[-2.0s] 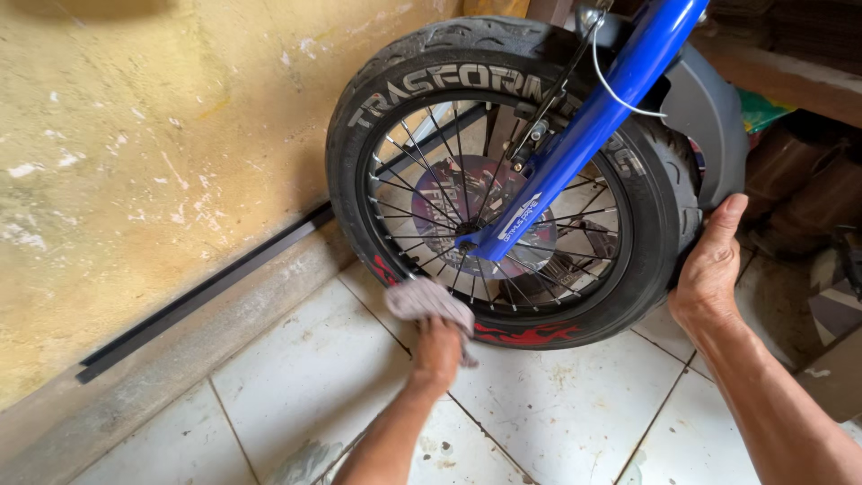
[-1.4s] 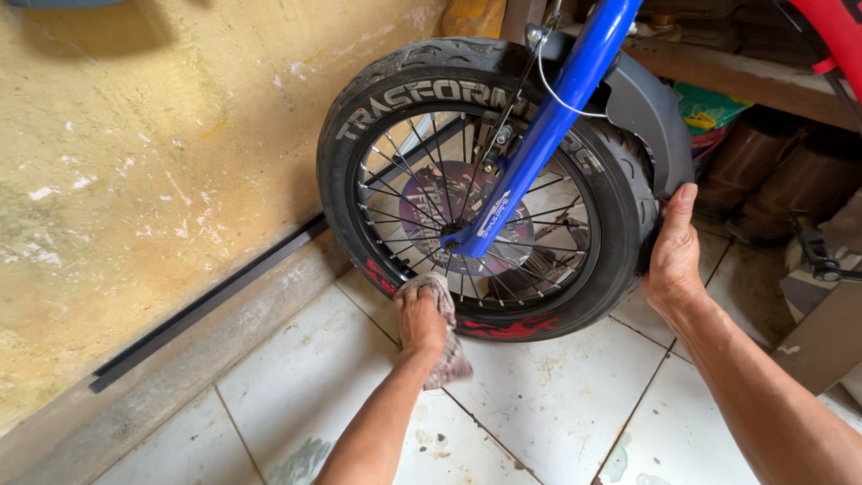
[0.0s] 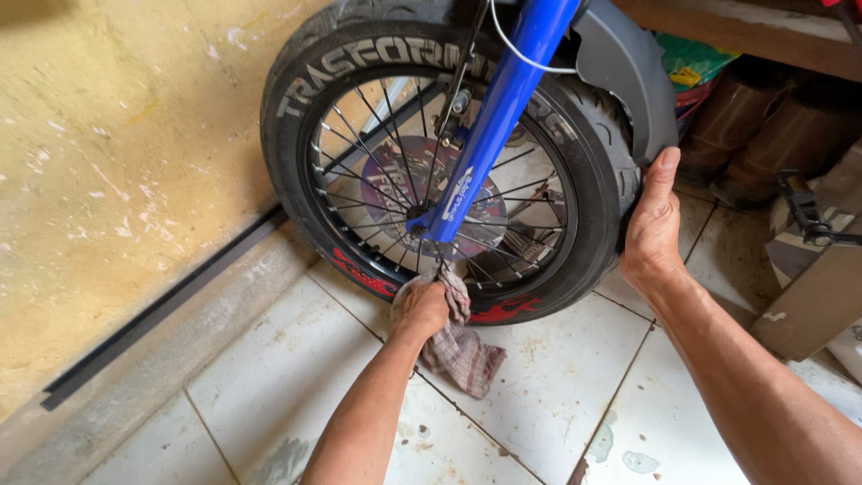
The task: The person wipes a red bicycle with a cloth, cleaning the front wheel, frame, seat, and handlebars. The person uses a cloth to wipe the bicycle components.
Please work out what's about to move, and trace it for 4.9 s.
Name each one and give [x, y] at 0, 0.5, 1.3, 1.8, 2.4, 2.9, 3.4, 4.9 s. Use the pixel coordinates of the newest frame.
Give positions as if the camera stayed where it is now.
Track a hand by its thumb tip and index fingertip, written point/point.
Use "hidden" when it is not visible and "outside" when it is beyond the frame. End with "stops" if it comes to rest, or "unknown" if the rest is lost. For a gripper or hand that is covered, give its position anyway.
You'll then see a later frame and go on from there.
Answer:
gray checked cloth: [451, 334] [420, 345] [474, 334] [488, 317] [510, 306] [513, 309] [525, 315] [348, 257]
left hand: [437, 301]/[445, 293] [440, 304]/[425, 291] [477, 304]/[470, 280] [502, 319]/[487, 290] [513, 311]/[503, 299] [514, 315]/[509, 300] [526, 309]/[525, 298] [360, 261]/[356, 258]
right hand: [676, 156]/[616, 162] [675, 154]/[615, 161] [681, 157]/[611, 164] [677, 157]/[608, 166] [677, 157]/[610, 166] [667, 160]/[602, 174] [665, 163]/[605, 178] [687, 148]/[632, 158]

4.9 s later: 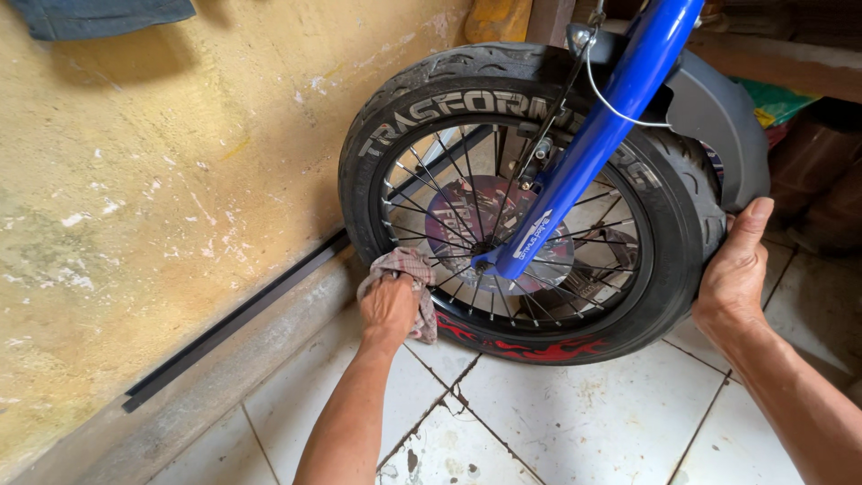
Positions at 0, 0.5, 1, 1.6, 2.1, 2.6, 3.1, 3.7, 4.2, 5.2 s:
gray checked cloth: [401, 286] [399, 330] [769, 317] outside outside outside outside outside outside outside
left hand: [413, 291]/[408, 286] [394, 323]/[383, 322] [752, 303]/[734, 267] [730, 22]/[662, 16] [684, 33]/[655, 24] [668, 51]/[648, 34] [696, 36]/[639, 36] [671, 34]/[633, 24] outside outside
right hand: [770, 202]/[702, 204] [734, 209]/[684, 223] outside/[773, 248] outside [825, 106]/outside [788, 50]/outside outside outside outside outside

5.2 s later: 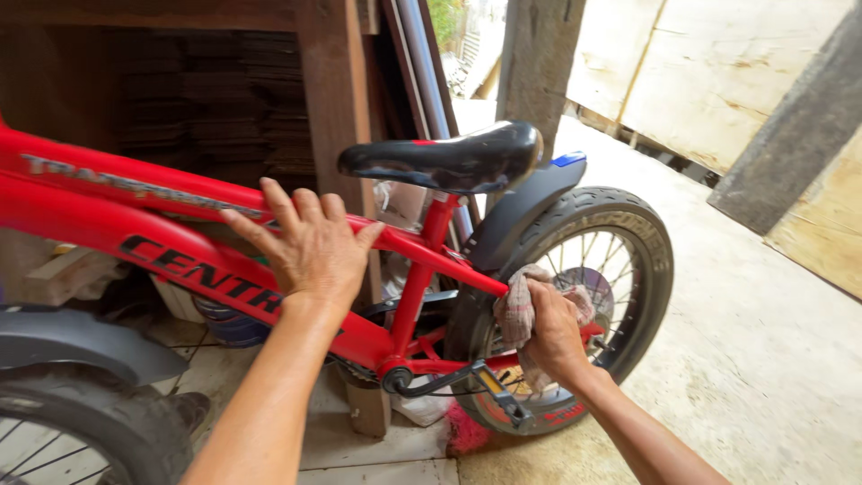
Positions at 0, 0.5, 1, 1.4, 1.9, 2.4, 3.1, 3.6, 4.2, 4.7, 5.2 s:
gray checked cloth: [536, 313] [617, 334] [590, 313] [720, 383] [625, 371] [508, 350] [531, 475] [536, 428] [597, 255] [641, 337] [468, 466]
left hand: [380, 226]/[324, 199] [377, 222]/[329, 205] [375, 224]/[328, 210] [378, 222]/[329, 207] [381, 223]/[331, 210] [384, 222]/[332, 209] [378, 221]/[329, 211] [426, 221]/[379, 233] [436, 197]/[410, 215] [443, 194]/[420, 210] [445, 182]/[420, 204]
right hand: [516, 320]/[524, 284] [673, 318]/[666, 310] [602, 316]/[601, 311] [662, 319]/[659, 309] [641, 360]/[641, 348] [508, 376]/[512, 352] [552, 457]/[544, 421] [552, 444]/[541, 412] [607, 278]/[593, 260] [620, 347]/[625, 322] [557, 442]/[555, 441]

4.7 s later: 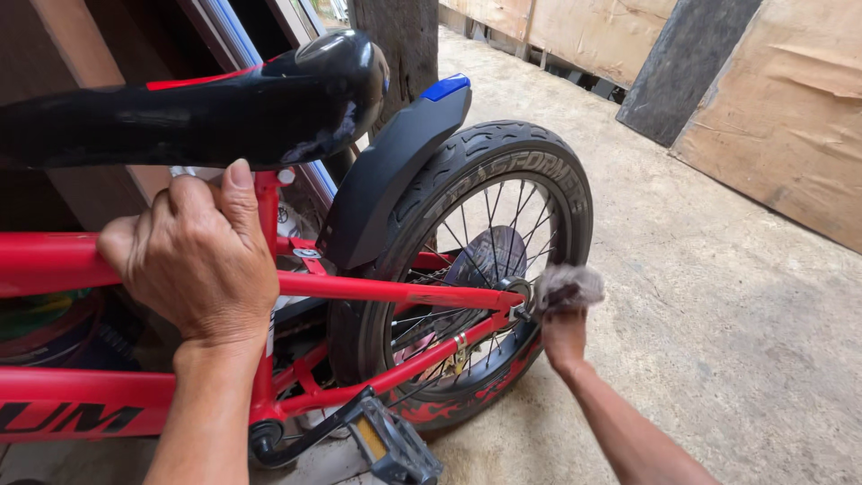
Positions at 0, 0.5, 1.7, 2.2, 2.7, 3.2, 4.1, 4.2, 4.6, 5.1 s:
gray checked cloth: [567, 290] [405, 473] [408, 232] [407, 256] [535, 187] [428, 348] [407, 358] [426, 370] [457, 413] outside
left hand: [237, 181]/[216, 210] [233, 162]/[211, 201] [238, 172]/[217, 211] [241, 174]/[221, 213] [236, 174]/[214, 211] [235, 171]/[214, 210] [239, 175]/[216, 213] [237, 174]/[216, 213] [243, 188]/[209, 218] [242, 196]/[206, 222]
right hand: [547, 305]/[549, 277] [496, 420]/[494, 417] [431, 239]/[429, 213] [423, 274]/[421, 240] [536, 183]/[540, 161] [392, 371]/[391, 334] [432, 384]/[423, 363] [433, 379]/[440, 360] [440, 430]/[436, 420] outside

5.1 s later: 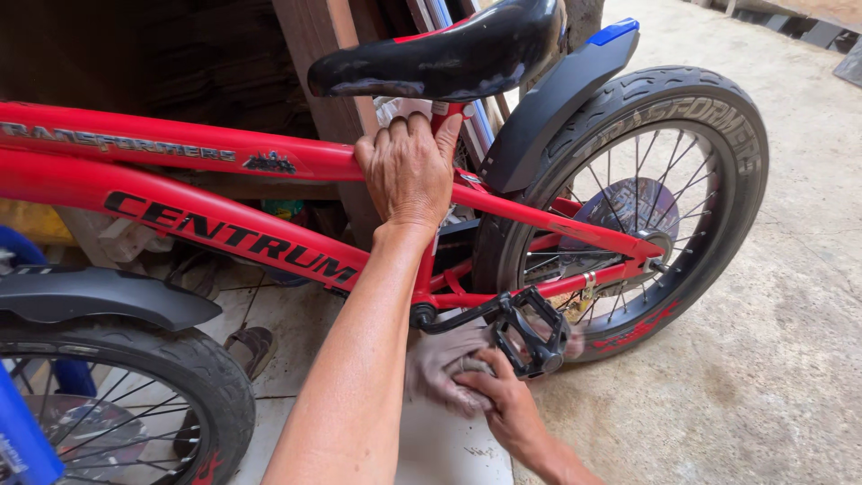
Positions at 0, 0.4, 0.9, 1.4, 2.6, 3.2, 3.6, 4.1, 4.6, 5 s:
gray checked cloth: [455, 366] [531, 379] [647, 353] [639, 328] [549, 352] [545, 354] [532, 360] [540, 368] stops
black bicycle pedal: [531, 333] [539, 328] [526, 343] hidden hidden hidden hidden hidden [527, 295] [522, 304]
left hand: [458, 117]/[426, 137] [455, 149]/[439, 125] [445, 312]/[434, 291] [571, 386]/[550, 311] [552, 326]/[518, 270] [499, 304]/[471, 261] [536, 328]/[509, 276] [542, 316]/[501, 267] [523, 326]/[512, 305] [518, 340]/[511, 309]
right hand: [497, 400]/[470, 374] [570, 338]/[559, 329] [712, 321]/[680, 292] [696, 301]/[679, 255] [562, 290]/[526, 269] [610, 300]/[566, 285] [581, 307]/[527, 291] [584, 310]/[540, 297] [580, 294]/[534, 301] [569, 293]/[528, 307]

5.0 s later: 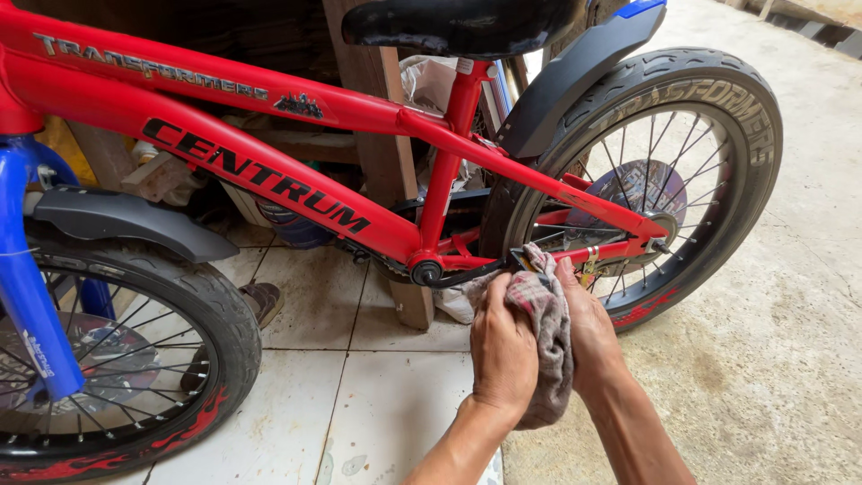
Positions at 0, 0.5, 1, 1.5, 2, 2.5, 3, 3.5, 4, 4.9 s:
gray checked cloth: [541, 334] [546, 330] [535, 316] [535, 334] [531, 315] [539, 310] [552, 325] [542, 312] [558, 326] [478, 244]
black bicycle pedal: [525, 265] [524, 267] [527, 279] [530, 293] hidden hidden hidden hidden [525, 268] [533, 293]
left hand: [518, 303]/[513, 274] [514, 301]/[513, 281] [523, 300]/[486, 251] [473, 291]/[492, 276] [506, 251]/[490, 230] [517, 234]/[494, 206] [507, 264]/[518, 259] [558, 247]/[542, 218] [553, 285]/[499, 267] [465, 248]/[467, 215]
right hand: [570, 263]/[529, 276] [585, 263]/[541, 268] [584, 268]/[539, 258] [612, 272]/[566, 256] [561, 272]/[529, 261] [565, 271]/[538, 246] [512, 247]/[498, 253] [551, 246]/[520, 242] [564, 290]/[533, 291] [569, 269]/[558, 252]

